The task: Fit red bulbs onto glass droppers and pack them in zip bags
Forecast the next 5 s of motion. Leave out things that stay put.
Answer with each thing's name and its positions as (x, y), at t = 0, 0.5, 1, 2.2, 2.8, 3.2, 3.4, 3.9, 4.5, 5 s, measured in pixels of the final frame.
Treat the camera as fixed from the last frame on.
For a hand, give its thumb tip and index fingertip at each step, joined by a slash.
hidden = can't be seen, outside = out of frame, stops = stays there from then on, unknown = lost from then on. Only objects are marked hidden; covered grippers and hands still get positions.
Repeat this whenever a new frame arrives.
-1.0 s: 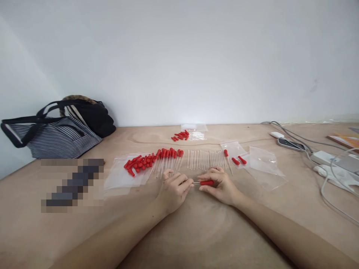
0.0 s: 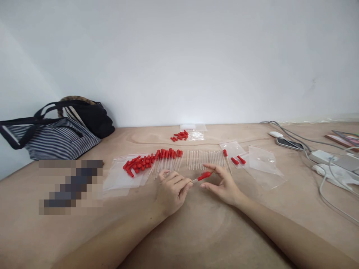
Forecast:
red rubber bulb: (205, 176) (230, 147) (229, 151) stops
clear glass dropper tube: (194, 181) (226, 164) hidden (230, 162) stops
red rubber bulb: (234, 161) hidden hidden (209, 181) (206, 184) (205, 186) (205, 188) (207, 188) (206, 184) (208, 185)
left hand: (191, 182)/(192, 185) (181, 167)/(181, 166) (181, 158)/(180, 160) (191, 187)/(189, 188) (191, 184)/(191, 187) (192, 186)/(194, 189) (192, 187)/(195, 190) (193, 188)/(194, 191) (194, 186)/(196, 191) (196, 186)/(197, 193)
right hand: (201, 186)/(202, 168) (225, 152)/(227, 145) (224, 152)/(229, 146) (211, 183)/(207, 179) (204, 187)/(203, 187) (203, 189)/(202, 189) (203, 191)/(204, 192) (201, 192)/(203, 192) (199, 189)/(199, 185) (201, 187)/(204, 188)

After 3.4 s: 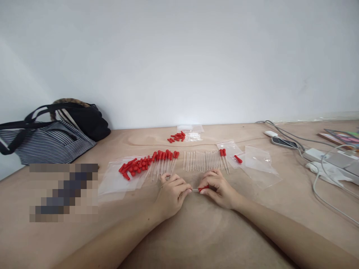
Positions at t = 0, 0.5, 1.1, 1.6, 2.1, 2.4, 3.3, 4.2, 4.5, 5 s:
red rubber bulb: (203, 189) (204, 189) (203, 185) (205, 187) (203, 182) (203, 183) (229, 150) (229, 153) stops
clear glass dropper tube: (195, 190) (195, 190) (194, 187) (196, 187) (195, 185) (195, 187) (232, 165) stops
red rubber bulb: (238, 159) (238, 159) (238, 159) (238, 159) (238, 159) (238, 159) hidden (239, 157) (233, 152) (204, 187)
clear glass dropper tube: hidden hidden hidden hidden hidden hidden hidden hidden (183, 156) (190, 189)
left hand: (190, 189)/(192, 192) (190, 189)/(191, 193) (191, 188)/(193, 192) (193, 188)/(194, 195) (192, 185)/(194, 190) (192, 188)/(195, 193) (187, 183)/(189, 184) (184, 156)/(180, 160) (177, 161)/(177, 163) (182, 186)/(183, 190)
right hand: (200, 192)/(201, 193) (199, 194)/(200, 194) (196, 191)/(197, 187) (198, 189)/(201, 189) (203, 186)/(201, 185) (201, 186)/(200, 190) (226, 153)/(230, 151) (234, 159)/(239, 162) (231, 153)/(234, 156) (202, 191)/(199, 190)

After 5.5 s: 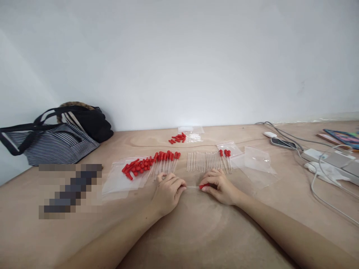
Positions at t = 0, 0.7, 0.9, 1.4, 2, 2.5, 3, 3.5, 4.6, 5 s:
red rubber bulb: (204, 186) (203, 188) (203, 189) (202, 188) (202, 187) (202, 178) (233, 151) (228, 153) stops
clear glass dropper tube: (192, 187) (194, 189) (194, 189) (192, 188) (193, 189) (193, 184) (237, 166) stops
red rubber bulb: hidden hidden hidden hidden hidden hidden hidden hidden (182, 181) (187, 187)
left hand: (184, 185)/(185, 190) (189, 188)/(190, 190) (189, 189)/(190, 191) (190, 188)/(190, 192) (190, 188)/(191, 194) (192, 185)/(191, 198) (185, 186)/(186, 190) (157, 167)/(156, 166) (176, 180)/(176, 181) (190, 194)/(189, 189)
right hand: (203, 189)/(201, 190) (200, 191)/(199, 191) (200, 193)/(200, 192) (196, 192)/(196, 190) (196, 191)/(197, 191) (194, 186)/(193, 186) (231, 155)/(238, 162) (229, 155)/(237, 161) (220, 161)/(223, 164) (218, 160)/(223, 165)

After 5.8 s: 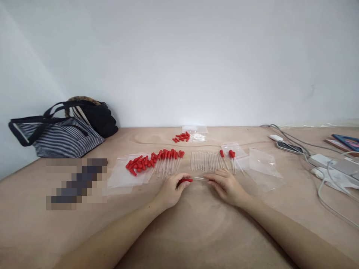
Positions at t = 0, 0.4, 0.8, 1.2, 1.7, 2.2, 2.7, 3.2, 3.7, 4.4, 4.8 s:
red rubber bulb: (187, 180) (187, 180) (186, 181) (187, 182) (187, 184) (190, 185) (188, 183) (187, 188) (187, 188) (187, 184) (187, 189)
clear glass dropper tube: (200, 179) (198, 180) (196, 181) (196, 183) (196, 184) (197, 186) (197, 184) (197, 187) stops
left hand: (188, 182)/(192, 179) (188, 182)/(192, 180) (189, 183)/(191, 182) (190, 184)/(192, 184) (190, 184)/(192, 186) (190, 185)/(193, 189) (191, 184)/(193, 186) (192, 188)/(193, 190) (192, 188)/(194, 190) (192, 188)/(191, 185) (193, 189)/(193, 191)
right hand: (211, 182)/(205, 180) (208, 184)/(201, 183) (205, 185)/(199, 182) (205, 186)/(199, 184) (209, 185)/(201, 185) (209, 185)/(202, 186) (208, 185)/(201, 185) (208, 185)/(203, 186) (204, 187)/(200, 190) stops

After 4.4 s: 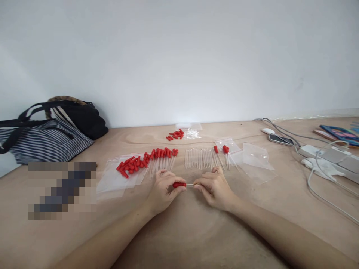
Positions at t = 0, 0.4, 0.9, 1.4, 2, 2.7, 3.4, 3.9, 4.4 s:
red rubber bulb: (179, 185) (180, 189) (180, 185) (178, 184) (219, 146) (218, 150) stops
clear glass dropper tube: (190, 185) (191, 187) (190, 185) (190, 184) (225, 154) hidden hidden hidden (222, 159)
clear glass dropper tube: hidden hidden hidden hidden hidden hidden (215, 157) (209, 158) (198, 180)
left hand: (185, 187)/(185, 184) (186, 188)/(187, 190) (186, 187)/(186, 187) (185, 186)/(186, 184) (162, 168)/(162, 167) (148, 164)/(144, 165) (151, 150)/(146, 160) (153, 154)/(151, 157) (181, 194)/(183, 185)
right hand: (197, 184)/(194, 188) (197, 186)/(193, 191) (196, 184)/(194, 190) (195, 185)/(193, 186) (224, 153)/(227, 159) (216, 158)/(220, 163) (217, 160)/(220, 167) (212, 165)/(214, 171) (207, 181)/(210, 183)

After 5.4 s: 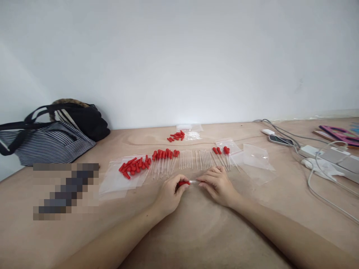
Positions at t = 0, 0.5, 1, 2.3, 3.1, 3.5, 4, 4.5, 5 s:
red rubber bulb: (184, 182) (184, 182) (185, 184) (185, 187) (185, 187) (184, 185) (222, 147) stops
clear glass dropper tube: (195, 182) (194, 182) (194, 184) (194, 187) (194, 187) (195, 184) (227, 155) hidden hidden
left hand: (187, 185)/(188, 185) (186, 183)/(188, 184) (186, 184)/(188, 186) (189, 187)/(190, 189) (188, 187)/(190, 189) (187, 185)/(189, 185) (186, 188)/(187, 182) (184, 186)/(185, 185) (144, 159)/(137, 161)
right hand: (201, 183)/(198, 183) (202, 184)/(197, 184) (203, 185)/(197, 185) (202, 187)/(196, 188) (203, 185)/(196, 187) (202, 184)/(199, 184) (229, 156)/(229, 162) (216, 158)/(219, 163) (220, 161)/(220, 165)

